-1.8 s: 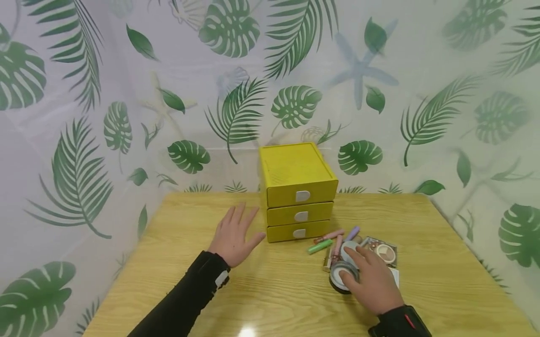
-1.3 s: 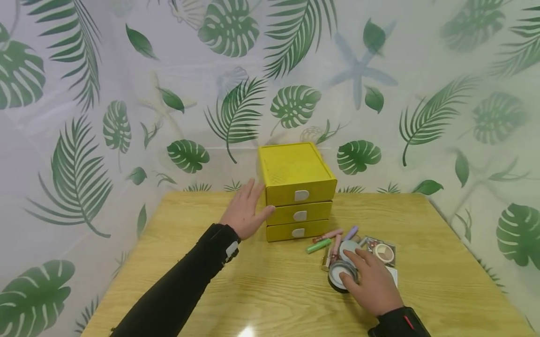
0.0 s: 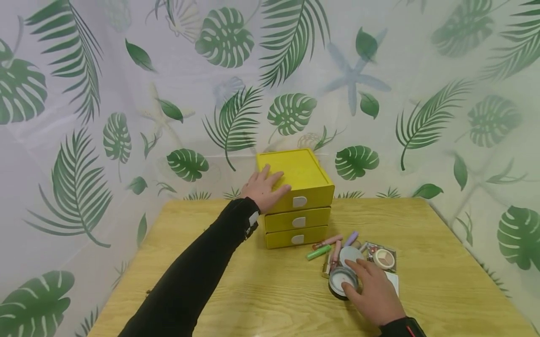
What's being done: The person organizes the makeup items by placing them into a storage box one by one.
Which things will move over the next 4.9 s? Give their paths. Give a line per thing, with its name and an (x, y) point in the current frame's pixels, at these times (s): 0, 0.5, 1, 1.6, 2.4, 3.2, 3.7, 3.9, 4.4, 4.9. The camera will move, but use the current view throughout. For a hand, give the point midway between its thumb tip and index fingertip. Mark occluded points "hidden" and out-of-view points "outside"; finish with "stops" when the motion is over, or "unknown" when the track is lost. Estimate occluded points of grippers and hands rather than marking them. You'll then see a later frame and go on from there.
right hand: (346, 262) (344, 262) (326, 247) (317, 215) (301, 204) stops

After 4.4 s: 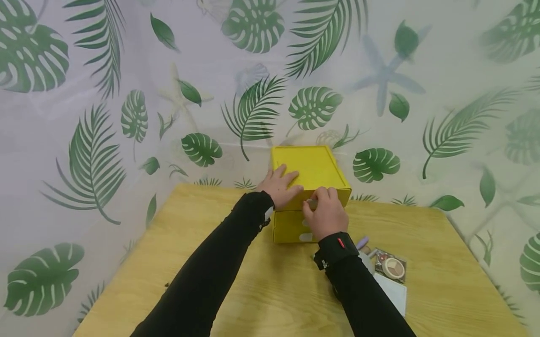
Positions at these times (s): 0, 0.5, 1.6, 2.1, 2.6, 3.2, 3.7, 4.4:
yellow drawer with white pull tab: (311, 199) (311, 199) (313, 207) (316, 212) (318, 215) (320, 220) stops
right hand: (315, 199) (314, 200) (319, 211) (320, 220) (323, 226) (324, 234) (325, 240) (356, 245)

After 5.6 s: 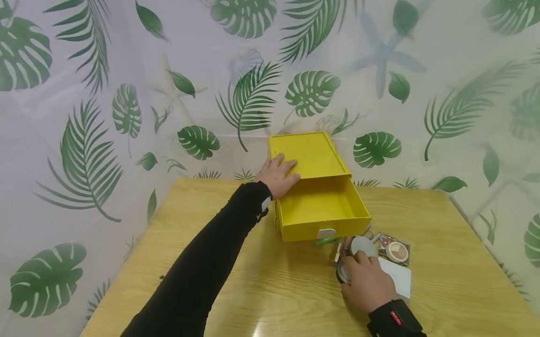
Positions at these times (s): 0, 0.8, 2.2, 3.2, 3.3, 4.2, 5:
round black powder jar with clear lid: (348, 271) (347, 270) (382, 232) (347, 198) (338, 197) (297, 204) (292, 202)
right hand: (344, 263) (342, 259) (375, 222) (342, 194) (334, 193) (294, 197) (291, 197)

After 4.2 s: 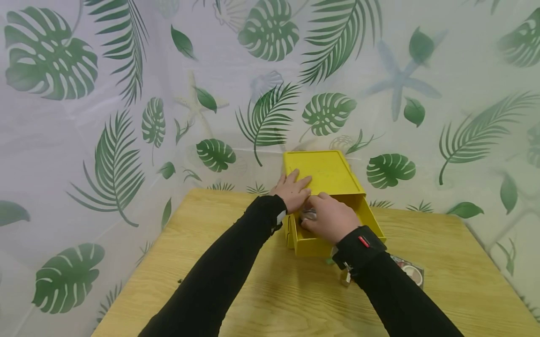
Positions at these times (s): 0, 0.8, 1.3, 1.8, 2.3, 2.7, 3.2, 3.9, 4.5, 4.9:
right hand: (309, 211) (305, 211) (305, 210) (305, 208) (333, 212) (358, 210) (378, 218) (374, 249) (366, 262) (366, 262)

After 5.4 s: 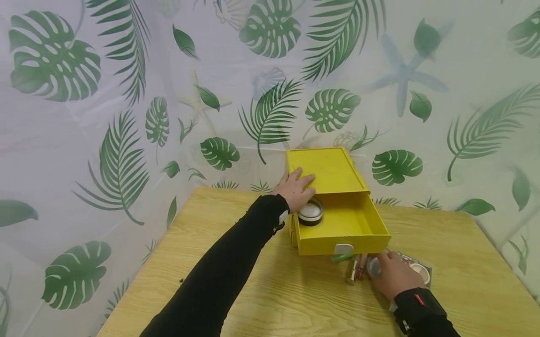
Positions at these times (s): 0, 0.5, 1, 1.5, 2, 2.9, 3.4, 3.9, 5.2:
round silver compact: (377, 267) (377, 264) (396, 239) (396, 216) (373, 208) (347, 214) (347, 220) (344, 216) (347, 212)
right hand: (373, 259) (373, 254) (386, 228) (391, 209) (369, 203) (345, 213) (343, 217) (340, 213) (344, 210)

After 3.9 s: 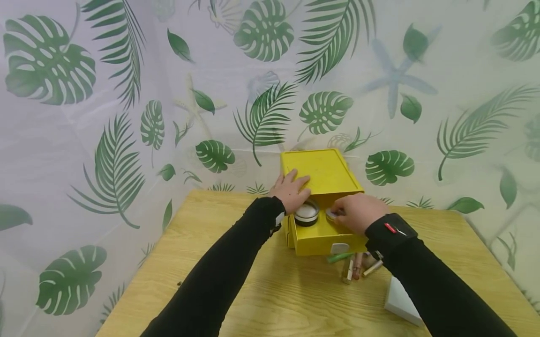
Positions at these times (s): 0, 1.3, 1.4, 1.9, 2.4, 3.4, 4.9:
right hand: (335, 213) (339, 209) (338, 207) (354, 205) (384, 211) (380, 269) (385, 288)

